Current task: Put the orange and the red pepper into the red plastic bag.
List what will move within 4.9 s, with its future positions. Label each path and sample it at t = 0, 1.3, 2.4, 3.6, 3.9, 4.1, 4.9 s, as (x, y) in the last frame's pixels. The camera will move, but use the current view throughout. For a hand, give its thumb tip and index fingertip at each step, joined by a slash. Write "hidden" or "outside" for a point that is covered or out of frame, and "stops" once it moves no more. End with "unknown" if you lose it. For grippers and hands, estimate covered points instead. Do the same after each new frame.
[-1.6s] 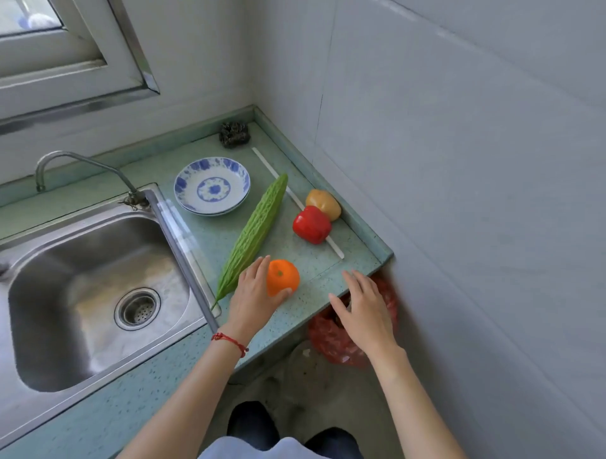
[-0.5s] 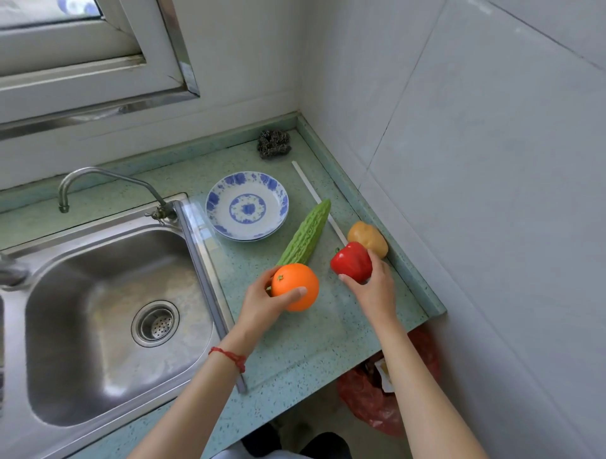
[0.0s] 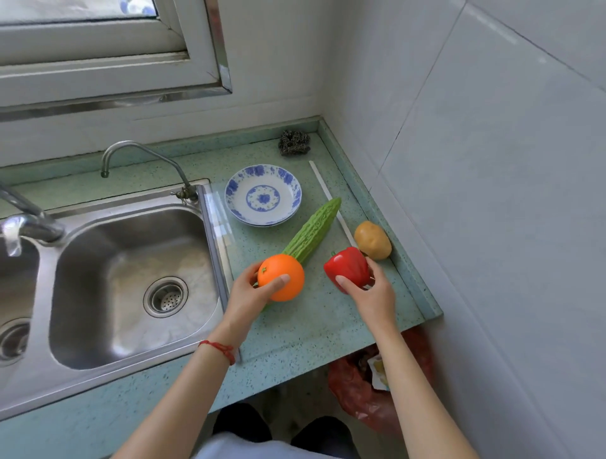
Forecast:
orange: (281, 277) outside hidden hidden hidden hidden hidden
red bell pepper: (347, 270) outside hidden hidden hidden hidden hidden
left hand: (288, 274)/(273, 258) outside unknown
right hand: (337, 274)/(362, 253) outside unknown

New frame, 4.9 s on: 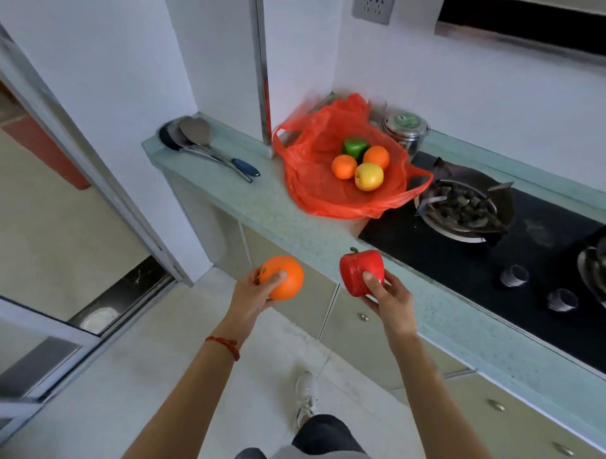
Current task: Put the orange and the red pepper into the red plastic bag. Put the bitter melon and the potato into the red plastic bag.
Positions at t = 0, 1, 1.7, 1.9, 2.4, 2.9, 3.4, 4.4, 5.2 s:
orange: (281, 277) (330, 165) (339, 175) (339, 172) (338, 174) (338, 169) (338, 169) hidden hidden
red bell pepper: (362, 273) (367, 183) (366, 186) (365, 186) (363, 185) (363, 187) (363, 187) hidden hidden
left hand: (283, 271)/(270, 265) (339, 156)/(334, 161) (349, 171)/(340, 168) (349, 163)/(339, 167) (345, 171)/(336, 166) (348, 170)/(347, 161) (386, 214)/(394, 210) outside outside
right hand: (364, 274)/(376, 267) (358, 176)/(385, 177) (356, 180)/(383, 180) (355, 179)/(383, 180) (355, 181)/(383, 178) (365, 188)/(387, 188) (405, 251)/(434, 260) outside outside

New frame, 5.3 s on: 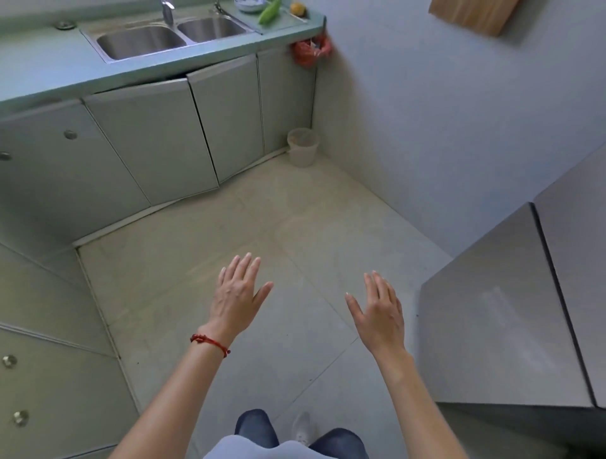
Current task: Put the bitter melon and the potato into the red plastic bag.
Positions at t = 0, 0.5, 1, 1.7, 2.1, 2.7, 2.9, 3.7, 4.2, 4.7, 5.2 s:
green bitter melon: (270, 11) (270, 11) (270, 11) (270, 11) (270, 11) (270, 11) (270, 11) (270, 11) (269, 9) (266, 2) outside
left hand: (274, 275)/(256, 263) (290, 200)/(274, 203) (283, 125)/(272, 126) (299, 52)/(286, 65) (292, 32)/(283, 36) (285, 14)/(276, 12) (286, 1)/(276, 7) (275, 9)/(267, 5) (273, 6)/(269, 7) (270, 1)/outside outside
right hand: (349, 293)/(367, 276) (348, 218)/(362, 210) (325, 131)/(338, 133) (330, 61)/(336, 66) (320, 34)/(327, 40) (310, 14)/(315, 10) (307, 6)/(313, 2) (297, 1)/outside (293, 2)/outside (292, 12)/(297, 4) outside

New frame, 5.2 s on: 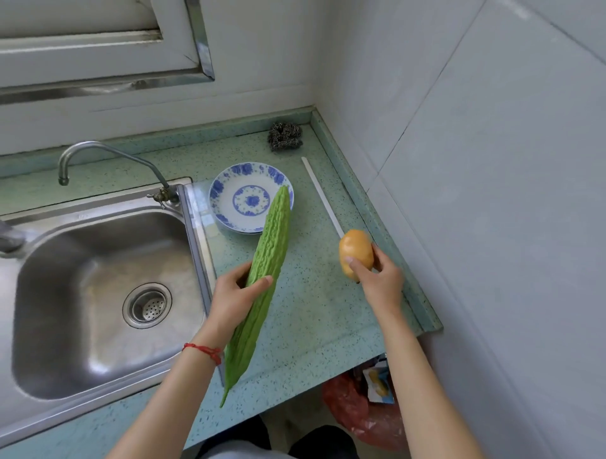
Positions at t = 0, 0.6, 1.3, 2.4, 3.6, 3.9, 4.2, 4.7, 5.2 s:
green bitter melon: (259, 286) (218, 415) outside hidden hidden hidden hidden hidden hidden
yellow-brown potato: (356, 255) (327, 319) outside hidden hidden hidden hidden hidden hidden
left hand: (272, 275)/(268, 260) (225, 400)/(211, 381) outside unknown
right hand: (346, 256)/(366, 240) (325, 336)/(332, 306) outside unknown

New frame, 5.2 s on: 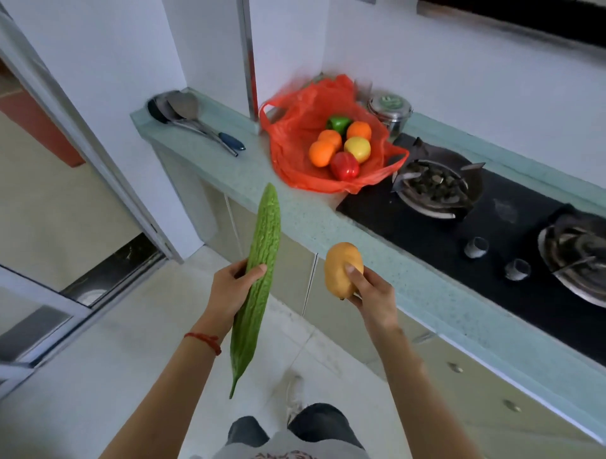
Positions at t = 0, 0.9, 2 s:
green bitter melon: (257, 284) (284, 145) (306, 140)
yellow-brown potato: (344, 270) (341, 145) (354, 137)
left hand: (265, 265)/(266, 260) (294, 134)/(295, 136) (314, 132)/(310, 136)
right hand: (345, 266)/(346, 266) (341, 140)/(344, 143) (353, 131)/(360, 137)

